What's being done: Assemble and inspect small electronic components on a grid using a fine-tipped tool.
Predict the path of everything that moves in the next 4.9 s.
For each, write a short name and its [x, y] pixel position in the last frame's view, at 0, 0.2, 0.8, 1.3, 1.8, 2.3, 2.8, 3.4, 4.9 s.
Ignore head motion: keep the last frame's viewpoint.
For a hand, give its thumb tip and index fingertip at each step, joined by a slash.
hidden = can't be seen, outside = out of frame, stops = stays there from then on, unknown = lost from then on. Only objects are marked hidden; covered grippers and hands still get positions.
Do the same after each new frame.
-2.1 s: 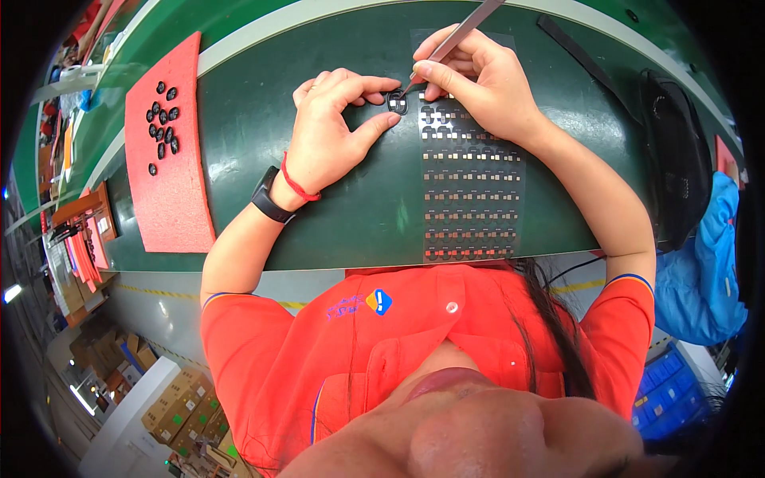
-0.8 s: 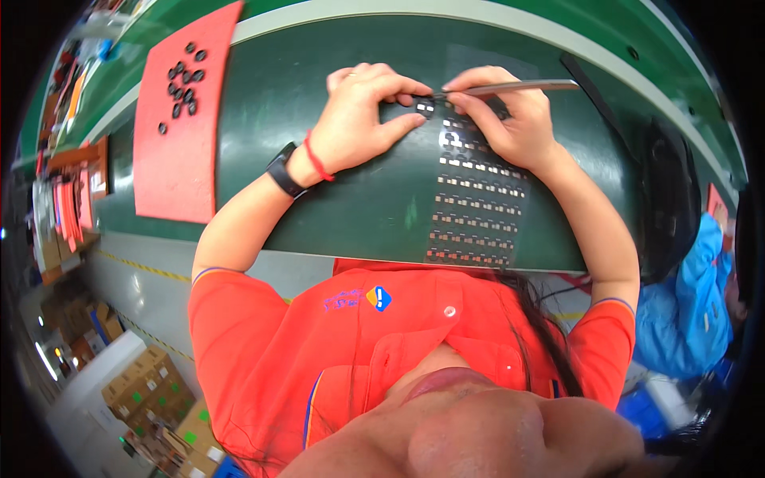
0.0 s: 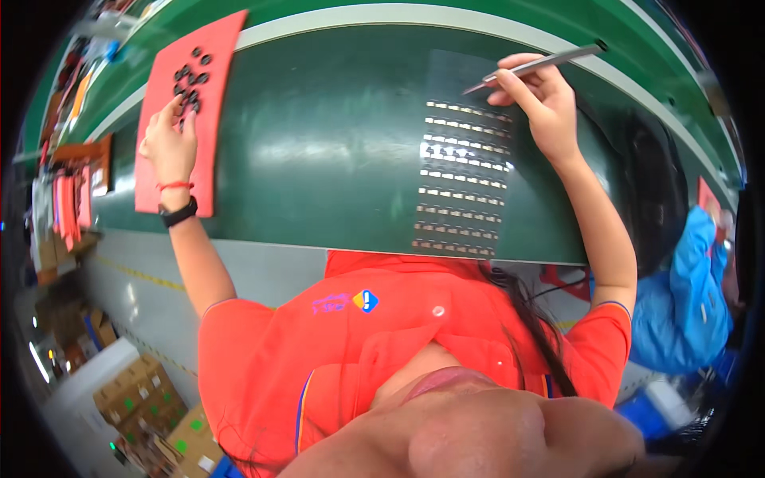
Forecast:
metal tweezers: [533, 66] [548, 75] [554, 80] [552, 82] [550, 82] [551, 81] [550, 78] [560, 74] hidden
black oval plastic housing: [219, 113] [188, 120] stops
black oval plastic housing: hidden hidden outside outside outside outside outside outside [400, 120]
small flex circuit piece: hidden [511, 117] [511, 117] [511, 117] [511, 117] [511, 117] [509, 111] [517, 103] [403, 125]
left hand: [196, 109]/[188, 94] [340, 94]/[348, 59] [480, 174]/[503, 132] unknown
right hand: [506, 76]/[502, 63] [524, 81]/[521, 69] [536, 95]/[534, 84] [533, 96]/[529, 85] [531, 95]/[528, 85] [536, 92]/[531, 83] [532, 91]/[529, 82] [550, 78]/[543, 69] unknown

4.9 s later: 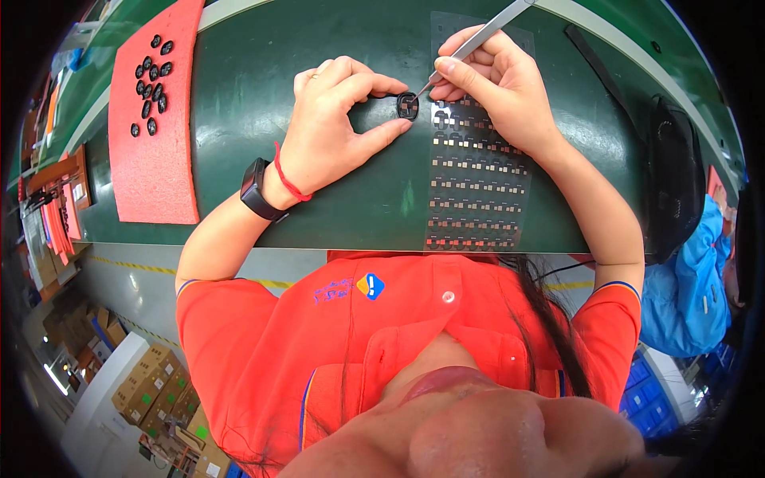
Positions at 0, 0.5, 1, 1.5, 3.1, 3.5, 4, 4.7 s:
metal tweezers: hidden hidden [473, 44] hidden [505, 50] [519, 25] [585, 57] [567, 58]
black oval plastic housing: [408, 106] [408, 105] [408, 106] [409, 106] [143, 99] [140, 106] [136, 115] [136, 115]
left hand: [399, 125]/[401, 95] [399, 125]/[401, 95] [398, 125]/[402, 95] [398, 126]/[401, 96] [156, 88]/[142, 85] [156, 83]/[143, 70] [490, 150]/[515, 99] unknown

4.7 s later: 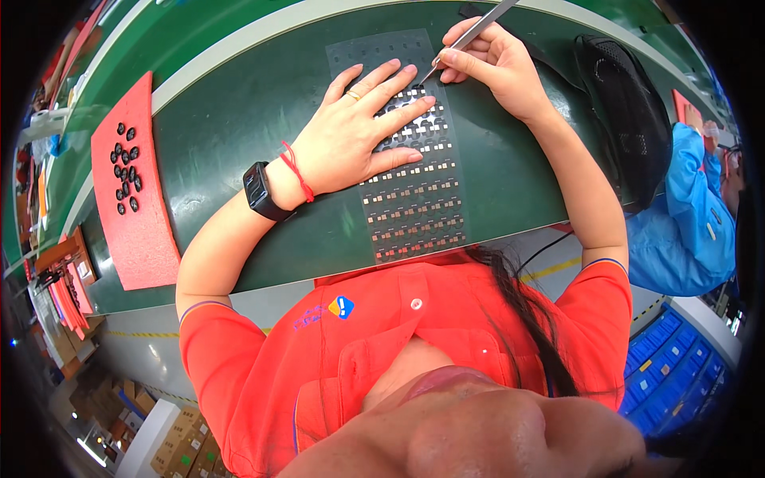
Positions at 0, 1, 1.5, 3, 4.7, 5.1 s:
metal tweezers: [469, 37] [482, 27] [479, 26] [351, 62] [341, 69] [358, 64]
small flex circuit piece: [418, 91] [430, 73] [423, 75] [306, 136] [289, 139] [308, 137]
right hand: [451, 55]/[448, 42] [470, 34]/[462, 25] [467, 36]/[459, 26] [331, 88]/[333, 74] [337, 108]/[335, 90] [334, 106]/[331, 89]

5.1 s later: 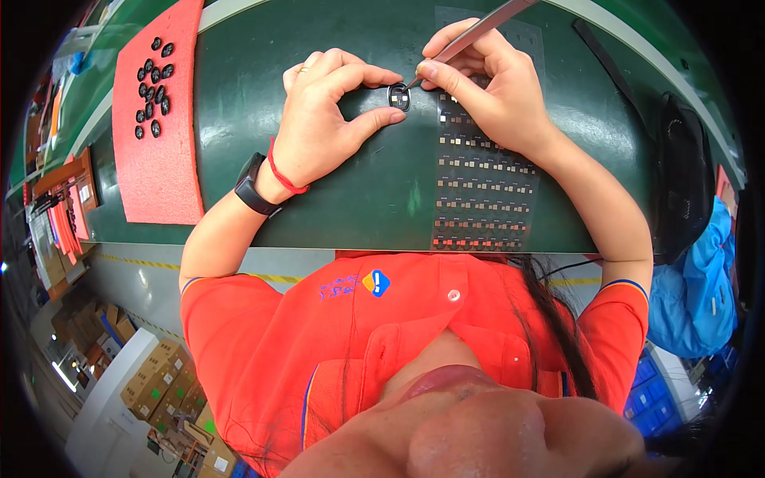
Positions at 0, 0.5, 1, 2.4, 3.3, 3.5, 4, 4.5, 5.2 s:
metal tweezers: [469, 37] [498, 81] [491, 46] [566, 47] [561, 49] [563, 43] [578, 44] [575, 40] [477, 12]
black oval plastic housing: [399, 97] [398, 98] [393, 98] [147, 144] stops
black oval plastic housing: hidden hidden hidden hidden hidden hidden outside outside [400, 91]
small flex circuit piece: hidden hidden hidden [502, 83] [502, 83] [505, 76] [513, 71] [511, 65] [405, 81]
left hand: [393, 115]/[393, 84] [392, 116]/[392, 87] [390, 112]/[388, 86] [482, 150]/[509, 101] [481, 153]/[508, 104] [481, 151]/[507, 104] outside [400, 8]/outside [396, 112]/[397, 76]
right hand: [430, 72]/[430, 53] [430, 92]/[432, 78] [432, 76]/[431, 63] [542, 57]/[538, 42] [541, 60]/[534, 47] [548, 52]/[541, 39] [560, 48]/[554, 38] [559, 43]/[551, 32] [445, 29]/[439, 21]

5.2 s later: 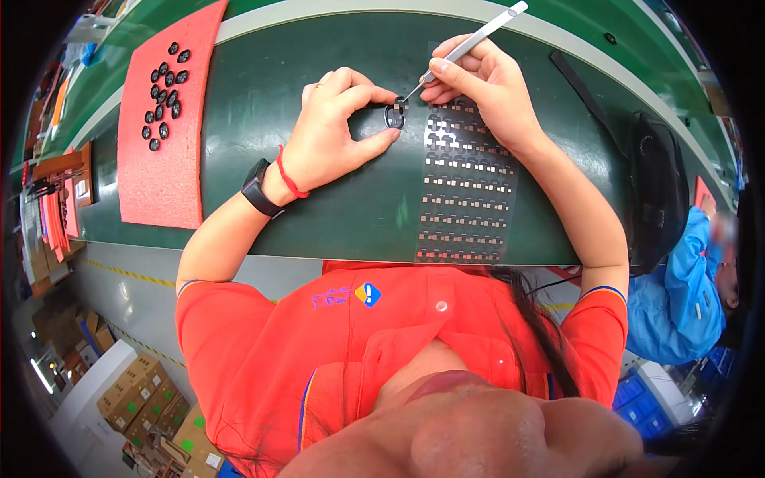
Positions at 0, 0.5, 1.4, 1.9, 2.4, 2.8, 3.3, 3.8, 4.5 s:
metal tweezers: [466, 47] [462, 53] [455, 58] [453, 61] [454, 63] [460, 64] [478, 81] [470, 64] [486, 47]
black oval plastic housing: [394, 116] [397, 118] [398, 118] [397, 118] [397, 118] [398, 116] [397, 118] [391, 117] [169, 133]
right hand: [438, 61]/[433, 55] [427, 78]/[426, 65] [424, 82]/[423, 69] [426, 84]/[425, 71] [427, 86]/[426, 73] [425, 94]/[424, 79] [428, 105]/[428, 92] [424, 95]/[421, 83] [452, 67]/[448, 49]

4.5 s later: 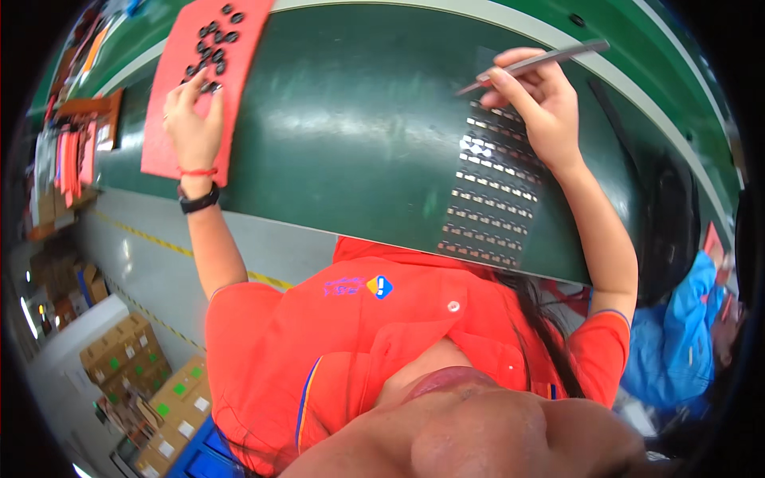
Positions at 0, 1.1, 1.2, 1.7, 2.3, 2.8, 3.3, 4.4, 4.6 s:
metal tweezers: [533, 62] [577, 98] [580, 96] [576, 95] [578, 94] [562, 90] [523, 82] stops
small flex circuit piece: hidden [512, 117] [512, 117] [514, 116] [518, 112] [501, 115] [450, 124] stops
left hand: [218, 89]/[207, 71] [481, 167]/[513, 131] [481, 167]/[513, 131] [477, 167]/[511, 136] [534, 2]/outside [447, 131]/[474, 108] [439, 141]/[451, 116] unknown
right hand: [500, 75]/[498, 58] [552, 102]/[549, 88] [555, 100]/[552, 85] [557, 98]/[552, 87] [561, 96]/[555, 86] [546, 92]/[538, 81] [493, 92]/[489, 83] [488, 100]/[488, 87] [487, 101]/[487, 88]

